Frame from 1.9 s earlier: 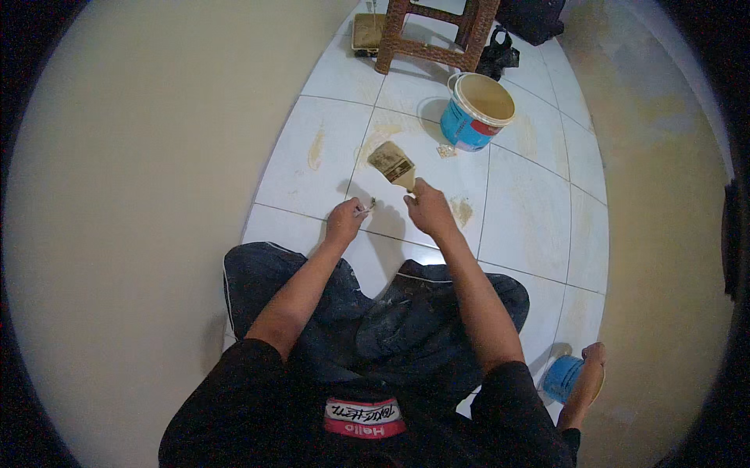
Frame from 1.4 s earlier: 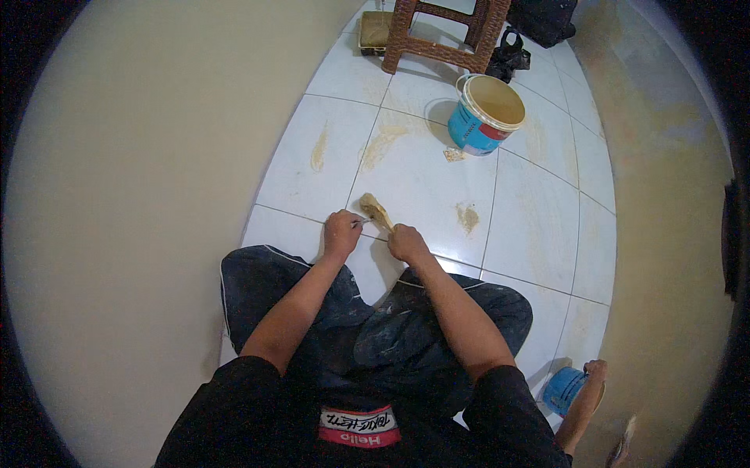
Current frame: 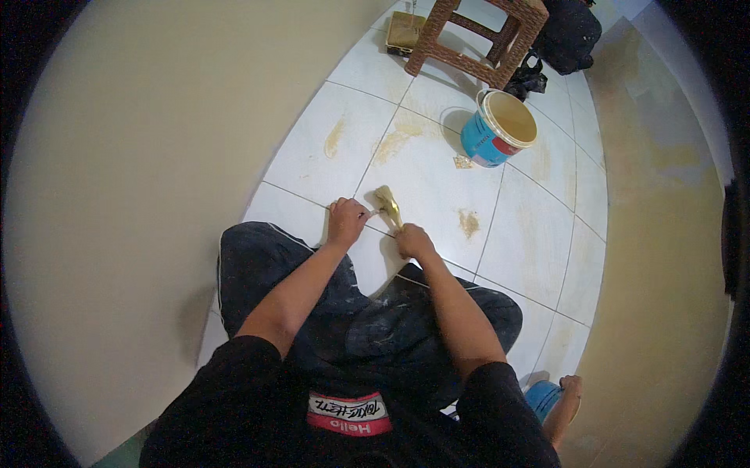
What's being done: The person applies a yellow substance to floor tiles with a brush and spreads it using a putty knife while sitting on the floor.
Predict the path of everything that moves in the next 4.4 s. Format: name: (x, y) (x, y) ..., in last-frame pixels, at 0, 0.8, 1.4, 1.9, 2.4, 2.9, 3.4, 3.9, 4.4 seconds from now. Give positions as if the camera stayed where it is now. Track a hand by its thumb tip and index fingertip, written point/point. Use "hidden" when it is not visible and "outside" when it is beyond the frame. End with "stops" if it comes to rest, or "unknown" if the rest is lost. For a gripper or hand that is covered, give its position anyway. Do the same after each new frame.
wide paintbrush with wooden handle: (390, 209) (380, 195) (409, 191) (369, 241) (372, 248) stops
small thin brush: (374, 213) (369, 214) (348, 188) (300, 197) (277, 174) hidden hidden hidden hidden
left hand: (370, 215)/(365, 214) (367, 217)/(362, 216) (343, 198)/(339, 197) (292, 195)/(295, 192) (296, 171)/(291, 175) (282, 188)/(269, 199) (285, 193)/(274, 205) (290, 191)/(279, 201) (293, 199)/(279, 209)
right hand: (395, 222)/(406, 230) (391, 219)/(394, 228) (412, 209)/(417, 222) (372, 250)/(391, 247) (381, 240)/(395, 230) (402, 237)/(417, 242) (395, 254)/(409, 250) (395, 246)/(405, 249) (401, 229)/(408, 242)

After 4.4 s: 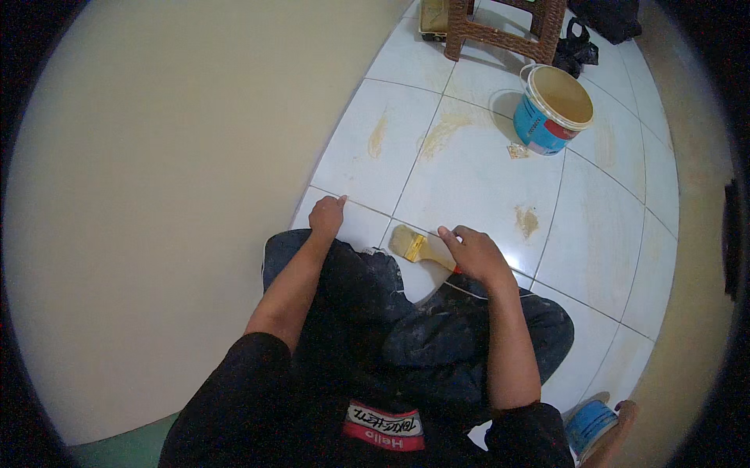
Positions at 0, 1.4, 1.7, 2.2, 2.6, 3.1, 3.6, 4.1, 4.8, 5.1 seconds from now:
left hand: (345, 198)/(334, 209) (356, 203)/(345, 212) (351, 189)/(342, 201) (355, 193)/(342, 204) (356, 197)/(344, 207) (358, 194)/(346, 204) (366, 198)/(354, 206) (371, 194)/(359, 203) (375, 208)/(362, 214) (366, 211)/(353, 215)
right hand: (443, 229)/(455, 243) (456, 239)/(474, 234) (450, 236)/(467, 233) (456, 235)/(472, 232) (463, 230)/(481, 227) (463, 230)/(480, 225) (467, 228)/(485, 223) (466, 234)/(483, 228) (458, 241)/(476, 235) (449, 247)/(468, 243)

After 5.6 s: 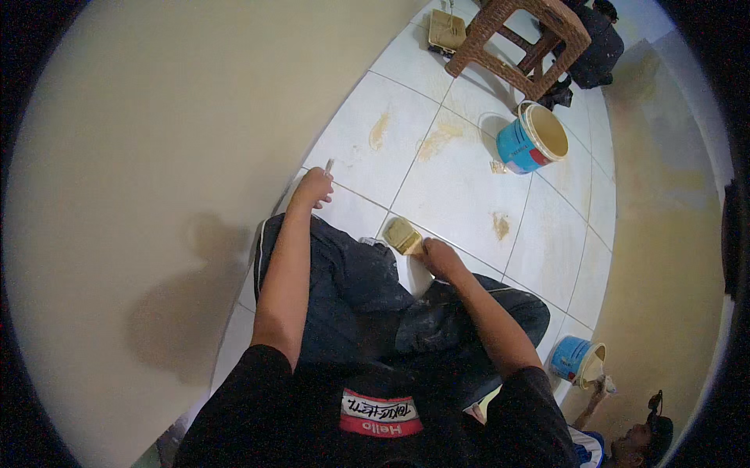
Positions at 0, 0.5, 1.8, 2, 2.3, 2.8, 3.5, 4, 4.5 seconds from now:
wide paintbrush with wooden handle: (410, 242) (350, 181) (403, 210) (370, 163) (335, 165) (394, 181) (425, 211) (345, 166) (467, 213)
small thin brush: (328, 170) (314, 139) (321, 136) (316, 133) (301, 134) (313, 133) (316, 132) (310, 135) (335, 139)
left hand: (333, 180)/(330, 181) (315, 140)/(320, 152) (320, 133)/(331, 149) (310, 130)/(320, 145) (305, 132)/(315, 146) (315, 131)/(322, 145) (315, 133)/(324, 149) (312, 132)/(318, 147) (332, 137)/(336, 152)
right hand: (417, 254)/(428, 248) (361, 200)/(361, 181) (411, 216)/(411, 198) (379, 175)/(377, 159) (351, 174)/(351, 167) (407, 193)/(406, 182) (432, 219)/(435, 209) (356, 180)/(360, 170) (471, 218)/(476, 209)

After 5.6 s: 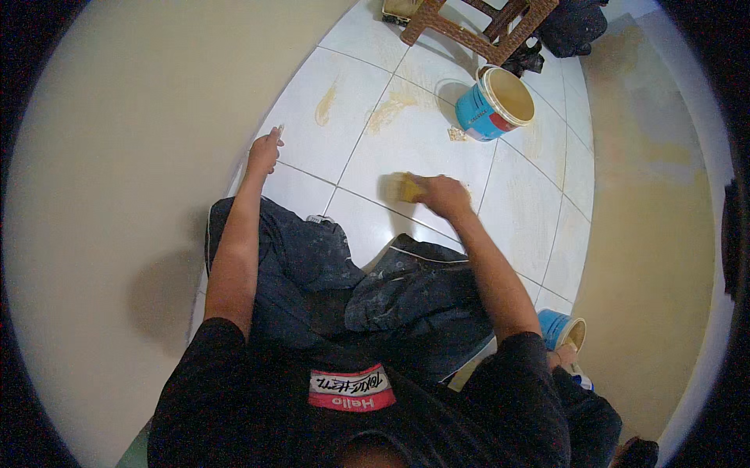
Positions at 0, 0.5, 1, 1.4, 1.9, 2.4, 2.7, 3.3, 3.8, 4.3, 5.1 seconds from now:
wide paintbrush with wooden handle: (412, 188) (438, 210) (409, 176) (471, 194) (403, 196) stops
small thin brush: (279, 132) (274, 134) (275, 140) (290, 141) (327, 142) (357, 176) (358, 178) (365, 182) (355, 188) (346, 194) (360, 206)
putty knife with pale handle: hidden hidden hidden hidden hidden hidden hidden (480, 262) (480, 262) (468, 296) (276, 146)
left hand: (279, 127)/(285, 145) (272, 129)/(277, 147) (276, 137)/(274, 150) (293, 147)/(290, 147) (326, 152)/(322, 149) (353, 179)/(354, 176) (356, 177)/(358, 175) (358, 191)/(360, 185) (404, 216)/(410, 196) (470, 310)/(475, 296) (270, 120)/(280, 135)
right hand: (418, 199)/(415, 179) (445, 222)/(436, 201) (414, 190)/(412, 166) (472, 205)/(473, 185) (398, 201)/(410, 181) (379, 184)/(379, 175) (359, 193)/(359, 189) (365, 181)/(367, 186) (362, 190)/(369, 192) (346, 201)/(354, 201) (361, 209)/(366, 207)

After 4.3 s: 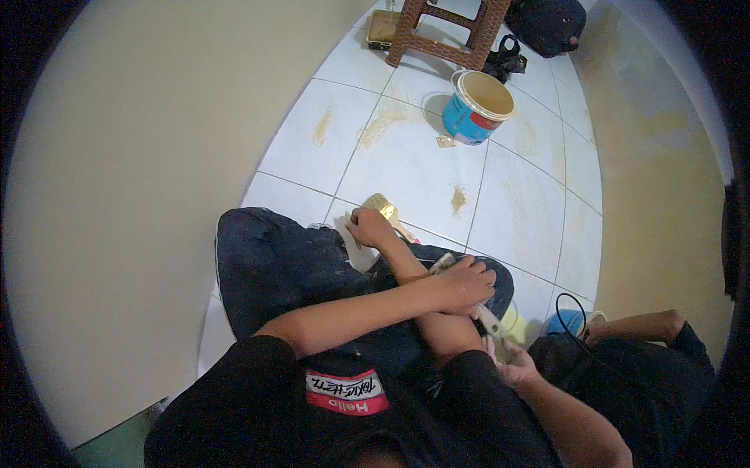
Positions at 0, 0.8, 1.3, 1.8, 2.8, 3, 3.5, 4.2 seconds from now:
small thin brush: (348, 219) (364, 230) (367, 225) (359, 221) (345, 230) (339, 231) (335, 233) (327, 234)
putty knife with pale handle: (475, 303) (280, 181) (285, 168) (314, 164) (309, 168) (307, 164) (303, 159) (301, 161)
left hand: (474, 315)/(478, 300) (270, 156)/(281, 170) (287, 161)/(290, 163) (308, 175)/(318, 157) (308, 175)/(303, 176) (307, 168)/(299, 170) stops
right hand: (348, 225)/(357, 225) (365, 232)/(370, 230) (371, 232)/(377, 222) (357, 227)/(364, 218) (348, 235)/(355, 228) (339, 242)/(347, 233) (334, 244)/(343, 234) (329, 248)/(338, 239)

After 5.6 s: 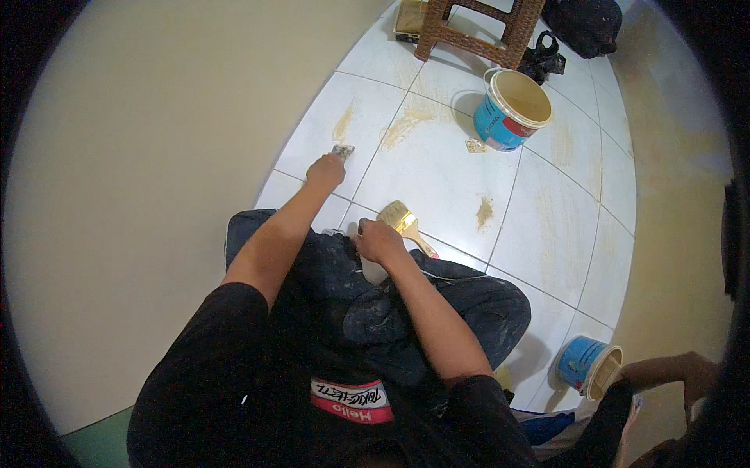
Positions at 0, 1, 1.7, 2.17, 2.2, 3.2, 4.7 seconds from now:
putty knife with pale handle: (339, 156) (337, 151) (344, 154) (346, 151) (346, 151) (349, 148) (380, 183)
left hand: (336, 164)/(331, 165) (345, 160)/(339, 161) (340, 162)/(335, 163) (349, 157)/(339, 160) (348, 157)/(338, 160) (348, 157)/(343, 158) (387, 185)/(397, 200)
right hand: (356, 235)/(365, 231) (360, 241)/(371, 236) (358, 243)/(369, 237) (361, 243)/(372, 239) (360, 243)/(372, 239) (359, 245)/(372, 239) (382, 216)/(393, 186)

